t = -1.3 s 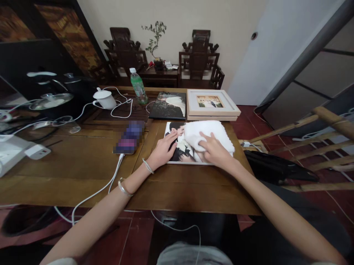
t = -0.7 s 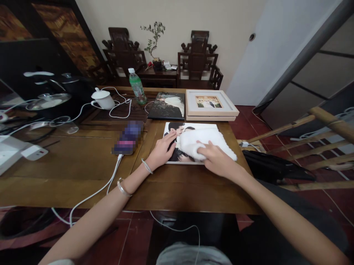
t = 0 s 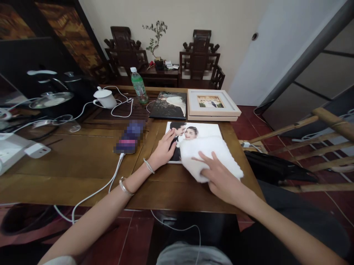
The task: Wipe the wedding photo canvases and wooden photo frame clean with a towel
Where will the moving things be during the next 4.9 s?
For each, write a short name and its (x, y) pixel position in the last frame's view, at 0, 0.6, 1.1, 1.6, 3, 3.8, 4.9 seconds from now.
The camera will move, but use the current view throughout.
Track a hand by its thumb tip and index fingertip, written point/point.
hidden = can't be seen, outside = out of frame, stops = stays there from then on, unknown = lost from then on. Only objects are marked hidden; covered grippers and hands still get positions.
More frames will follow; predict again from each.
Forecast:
white folded towel: (209, 157) (202, 131) (208, 159) (203, 134) (186, 124) (222, 162) (215, 156)
right hand: (216, 179)/(199, 179) (201, 142)/(192, 142) (212, 182)/(196, 183) (201, 144)/(189, 141) (188, 133)/(180, 133) (231, 186)/(217, 189) (225, 177)/(210, 179)

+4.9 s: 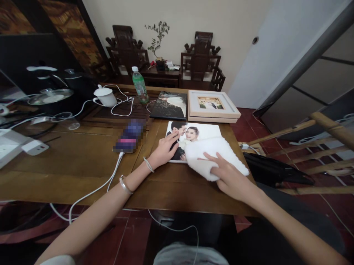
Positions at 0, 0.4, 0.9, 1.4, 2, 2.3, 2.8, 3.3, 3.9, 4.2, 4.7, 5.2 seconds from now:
white folded towel: (214, 157) (212, 129) (219, 164) (217, 127) (223, 168) (213, 139) (207, 138) (209, 151) (204, 145) (211, 162) (193, 134) (209, 155)
left hand: (179, 144)/(183, 136) (179, 143)/(182, 134) (179, 144)/(183, 135) (179, 144)/(182, 135) (179, 144)/(182, 136) (179, 144)/(182, 135) (179, 144)/(181, 135) (179, 144)/(181, 134) (177, 143)/(181, 134) (177, 143)/(182, 134) (172, 134)/(177, 126) (180, 143)/(182, 132)
right hand: (224, 178)/(209, 180) (212, 141)/(201, 138) (228, 188)/(213, 192) (218, 137)/(210, 137) (233, 192)/(218, 196) (213, 153)/(202, 152) (206, 153)/(194, 149) (212, 168)/(197, 166) (204, 162)/(190, 160) (218, 184)/(198, 182) (189, 150)/(178, 146) (219, 175)/(204, 179)

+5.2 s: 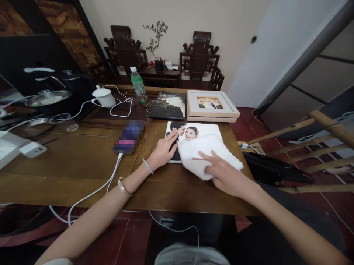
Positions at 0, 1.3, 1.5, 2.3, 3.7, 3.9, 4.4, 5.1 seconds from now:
white folded towel: (209, 155) (220, 135) (224, 153) (216, 133) (215, 159) (219, 147) (205, 137) (218, 137)
right hand: (219, 175)/(204, 179) (222, 148)/(212, 146) (229, 173)/(214, 173) (218, 147)/(207, 145) (223, 182)/(207, 184) (227, 164)/(213, 164) (202, 150)/(191, 145) (219, 152)/(208, 148)

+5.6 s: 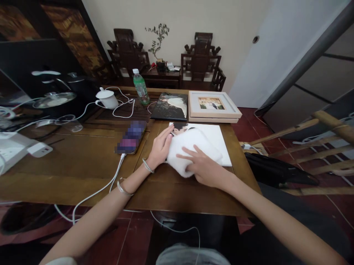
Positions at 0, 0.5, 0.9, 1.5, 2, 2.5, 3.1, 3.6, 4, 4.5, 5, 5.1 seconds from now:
white folded towel: (191, 150) (217, 137) (187, 124) (223, 141) (218, 146) (215, 137) (218, 147) (217, 136) (224, 161) (217, 132) (216, 155) (209, 141)
left hand: (171, 134)/(176, 127) (181, 145)/(183, 134) (180, 145)/(185, 139) (179, 145)/(184, 136) (179, 145)/(182, 136) unknown
right hand: (198, 169)/(185, 174) (222, 151)/(212, 151) (187, 133)/(179, 133) (224, 156)/(213, 154) (226, 162)/(214, 162) (215, 153)/(205, 151) (226, 164)/(214, 165) (217, 150)/(208, 148) (233, 182)/(219, 182) (219, 145)/(210, 143) (221, 175)/(207, 176) (210, 154)/(200, 155)

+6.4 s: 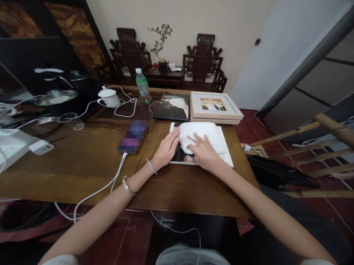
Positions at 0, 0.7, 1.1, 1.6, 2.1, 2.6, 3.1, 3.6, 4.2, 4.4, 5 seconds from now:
white folded towel: (201, 138) (216, 141) (187, 126) (226, 142) (220, 144) (207, 149) (223, 136) (194, 151) (199, 145) (204, 142) (237, 162)
white wedding photo canvas with yellow stand: (187, 157) (187, 157) (187, 157) (187, 157) (187, 157) (187, 157) (187, 157) (187, 157) (196, 140) (199, 139) (216, 126)
left hand: (178, 139)/(182, 131) (181, 145)/(186, 137) (181, 145)/(186, 139) (181, 144)/(185, 137) (181, 144)/(185, 137) (180, 144)/(185, 133) (181, 144)/(184, 135) (170, 132)/(175, 124) (155, 132)/(157, 119) (155, 133)/(157, 119) (177, 134)/(179, 130)
right hand: (195, 153)/(186, 150) (215, 154)/(206, 153) (186, 135)/(178, 134) (227, 157)/(218, 155) (224, 159)/(213, 158) (209, 168)/(196, 167) (226, 149)/(216, 148) (199, 173)/(186, 175) (184, 158)/(183, 162) (190, 155)/(191, 163) (237, 134)/(246, 126)

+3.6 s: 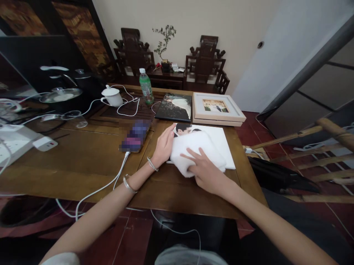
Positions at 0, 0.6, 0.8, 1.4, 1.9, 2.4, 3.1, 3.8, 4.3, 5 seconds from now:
white folded towel: (196, 152) (201, 145) (206, 143) (240, 164) (278, 138) (237, 158) (226, 153) (224, 141) (230, 161) (222, 137)
white wedding photo canvas with yellow stand: (215, 138) (198, 141) (201, 140) (219, 127) (206, 145) (198, 151) (195, 145) stops
left hand: (173, 132)/(178, 124) (158, 132)/(161, 119) (159, 132)/(160, 119) (179, 134)/(182, 130) (177, 134)/(179, 132) (178, 136)/(178, 136) (181, 145)/(173, 139) (181, 147)/(181, 137) stops
right hand: (200, 173)/(187, 176) (186, 158)/(185, 162) (192, 155)/(193, 163) (241, 135)/(250, 127) (277, 141)/(291, 135) (237, 175)/(230, 183) (226, 170)/(215, 172) (223, 155)/(210, 153) (229, 181)/(217, 183) (221, 151)/(210, 147)

